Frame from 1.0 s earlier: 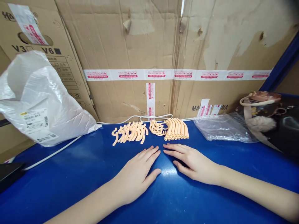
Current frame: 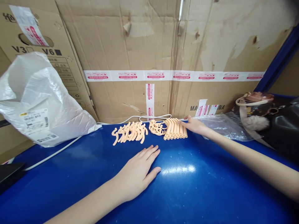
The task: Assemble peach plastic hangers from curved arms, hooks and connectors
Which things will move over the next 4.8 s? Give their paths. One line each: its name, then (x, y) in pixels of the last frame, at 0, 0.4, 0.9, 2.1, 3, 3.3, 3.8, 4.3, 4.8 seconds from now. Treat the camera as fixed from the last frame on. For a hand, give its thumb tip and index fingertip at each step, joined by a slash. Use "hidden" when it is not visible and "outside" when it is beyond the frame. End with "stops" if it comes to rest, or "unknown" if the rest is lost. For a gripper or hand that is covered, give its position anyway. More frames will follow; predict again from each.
long curved peach hanger arm: hidden hidden hidden (165, 165) (168, 178) (168, 180) (169, 182) (172, 182) (172, 183)
long curved peach hanger arm: hidden hidden hidden (165, 161) (168, 172) (168, 174) (169, 176) stops
right hand: (177, 121)/(184, 119) (177, 122)/(183, 120) (180, 123)/(181, 121) (171, 170)/(165, 159) (179, 186)/(186, 176) (179, 188)/(188, 177) (180, 193)/(188, 179) (163, 130)/(163, 131) (157, 127)/(157, 129)

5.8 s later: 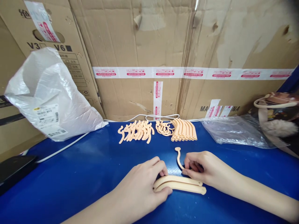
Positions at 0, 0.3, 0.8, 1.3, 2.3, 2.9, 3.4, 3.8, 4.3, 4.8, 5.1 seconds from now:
peach plastic hanger hook: (179, 161) (179, 160) (179, 159) (179, 159) (185, 169) (183, 168) (180, 157) stops
small S-shaped peach connector: (122, 134) (120, 135) (117, 137) (108, 140) (158, 160) (158, 162) (158, 161) (159, 162) (160, 162) stops
small S-shaped peach connector: (128, 133) (125, 134) (122, 136) (113, 137) (161, 151) (160, 155) (162, 155) (162, 155) (163, 155) (167, 155) (167, 155)
left hand: (170, 194)/(168, 185) (135, 131)/(127, 137) (124, 130)/(121, 130) (121, 131)/(117, 131) (162, 155)/(160, 161) (156, 165)/(157, 160) (154, 163)/(152, 167) (155, 163)/(156, 164) (155, 163)/(159, 163) (160, 168)/(167, 158) (162, 169)/(167, 158)
right hand: (183, 171)/(190, 174) (182, 170)/(187, 171) (183, 166)/(187, 172) (184, 166)/(188, 172) (167, 149)/(170, 150) (165, 152)/(163, 152) (168, 160)/(167, 156) (168, 157)/(168, 157) (170, 154)/(166, 154) (188, 160)/(177, 156) (188, 160)/(178, 156)

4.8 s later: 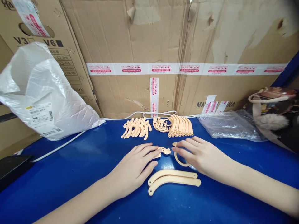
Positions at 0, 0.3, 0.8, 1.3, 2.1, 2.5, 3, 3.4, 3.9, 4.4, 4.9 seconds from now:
long curved peach hanger arm: (173, 179) (173, 179) (173, 179) (173, 179) (173, 179) (173, 179) (173, 179) (174, 179) (173, 182) (150, 156) (151, 167)
peach plastic hanger hook: (179, 162) (179, 162) (179, 162) (179, 160) (182, 144) (179, 148) (178, 146) (179, 146) (179, 149) (174, 147) (175, 149)
left hand: (157, 162)/(163, 153) (158, 163)/(164, 153) (153, 160)/(161, 152) (154, 158)/(159, 158) (154, 159)/(159, 157) (152, 158)/(161, 157) (154, 160)/(162, 155) (161, 191)/(156, 187) (160, 160)/(159, 161) (157, 156)/(149, 168) (161, 173)/(154, 173)
right hand: (184, 154)/(174, 151) (184, 154)/(174, 151) (173, 157)/(168, 150) (181, 146)/(172, 146) (176, 152)/(176, 154) (173, 161)/(175, 161) (173, 157)/(174, 159) (175, 157)/(176, 154) (177, 160)/(175, 159) (170, 151)/(172, 154) (172, 155)/(168, 147)

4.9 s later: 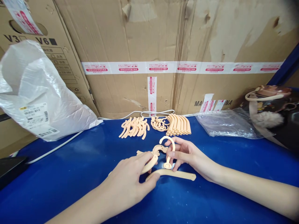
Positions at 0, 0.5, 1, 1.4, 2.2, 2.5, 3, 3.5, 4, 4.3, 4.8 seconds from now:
long curved peach hanger arm: (148, 167) (151, 159) (156, 161) (159, 166) (130, 157) (128, 157) (122, 163) (143, 181) (138, 184) (136, 194) (135, 195)
long curved peach hanger arm: (171, 173) (171, 173) (171, 173) (171, 173) (171, 173) (171, 173) (171, 173) (162, 173) (171, 165) (168, 169) (168, 171)
peach plastic hanger hook: (171, 148) (173, 142) (172, 143) (171, 146) (173, 148) (174, 147) (176, 147) (156, 142) (153, 139) (159, 147) (159, 148)
left hand: (158, 172)/(151, 172) (159, 161)/(154, 167) (159, 166)/(163, 160) (161, 170)/(167, 163) (159, 172)/(171, 163) (159, 171)/(171, 162) (162, 167)/(167, 154) (161, 162)/(157, 163) (160, 152)/(164, 152) (162, 160)/(167, 157) (165, 164)/(167, 163)
right hand: (168, 155)/(165, 146) (172, 146)/(168, 129) (171, 148)/(166, 132) (171, 152)/(164, 137) (170, 154)/(167, 139) (171, 153)/(169, 138) (171, 154)/(173, 138) (167, 173)/(163, 174) (171, 171)/(166, 170) (170, 174)/(162, 171) (172, 179)/(160, 171)

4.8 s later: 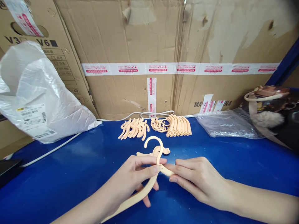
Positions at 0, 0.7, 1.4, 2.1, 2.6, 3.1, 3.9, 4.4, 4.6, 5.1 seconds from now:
long curved peach hanger arm: (135, 199) (109, 178) (172, 184) (173, 167) (167, 170) (170, 171) (171, 171) (171, 171) (171, 172) (171, 174)
long curved peach hanger arm: (169, 172) (176, 167) (171, 142) (171, 146) (173, 140) (174, 143) (175, 141) (175, 143) (175, 144) (173, 144)
peach plastic hanger hook: (159, 148) (165, 153) (168, 149) (173, 154) (170, 146) (172, 151) (174, 149) (174, 151) (174, 151) (172, 152)
small S-shaped peach connector: (153, 155) (153, 155) (153, 155) (150, 157) (148, 158) (154, 159) (155, 171) (155, 174) (155, 176) hidden
small S-shaped peach connector: (156, 151) (156, 151) (156, 151) (156, 151) (153, 154) (147, 158) stops
left hand: (165, 165)/(168, 164) (163, 176)/(165, 168) (168, 187)/(167, 188) (151, 164)/(160, 157) (145, 151)/(151, 143) (153, 162)/(151, 175) (160, 176)/(154, 176) (159, 174)/(151, 181) (159, 174)/(152, 177) (160, 179)/(156, 182)
right hand: (173, 180)/(161, 172) (172, 173)/(171, 167) (180, 155)/(176, 159) (185, 149)/(180, 153) (172, 172)/(173, 174) (173, 174)/(174, 173) (173, 174)/(165, 167) (174, 175)/(166, 168) (174, 176)/(166, 168) (174, 180)/(165, 168)

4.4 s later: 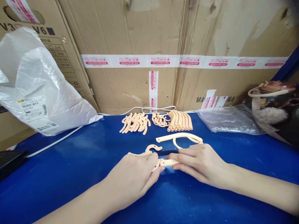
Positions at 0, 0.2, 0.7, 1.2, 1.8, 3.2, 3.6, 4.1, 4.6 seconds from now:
long curved peach hanger arm: (172, 162) (173, 163) (173, 165) (176, 162) (175, 163) (172, 180) (180, 177) (178, 196) (151, 201)
long curved peach hanger arm: (178, 136) (178, 136) (175, 137) (170, 134) (170, 133) (171, 133) (168, 145) (179, 170) (172, 186)
peach plastic hanger hook: (176, 143) (176, 144) (174, 144) (171, 141) (171, 143) (170, 139) (166, 154) (183, 177) (168, 209)
small S-shaped peach connector: (156, 166) (157, 167) hidden hidden hidden (165, 159) (162, 162) (158, 166) (154, 171)
small S-shaped peach connector: (149, 148) (149, 148) (149, 148) (149, 148) (149, 148) (149, 148) (149, 148) (149, 148) (176, 133)
left hand: (161, 165)/(153, 172) (161, 165)/(153, 168) (162, 170)/(158, 173) (160, 171)/(155, 174) (158, 169)/(157, 167) (160, 190)/(156, 189) (161, 188)/(176, 186) (166, 194)/(175, 195) (162, 168)/(148, 171)
right hand: (176, 166)/(168, 160) (176, 167)/(168, 160) (175, 171)/(167, 160) (180, 140)/(174, 142) (182, 140)/(173, 141) (178, 144)/(173, 144) (178, 152)/(176, 152) (169, 148)/(163, 146) (184, 118)/(184, 121)

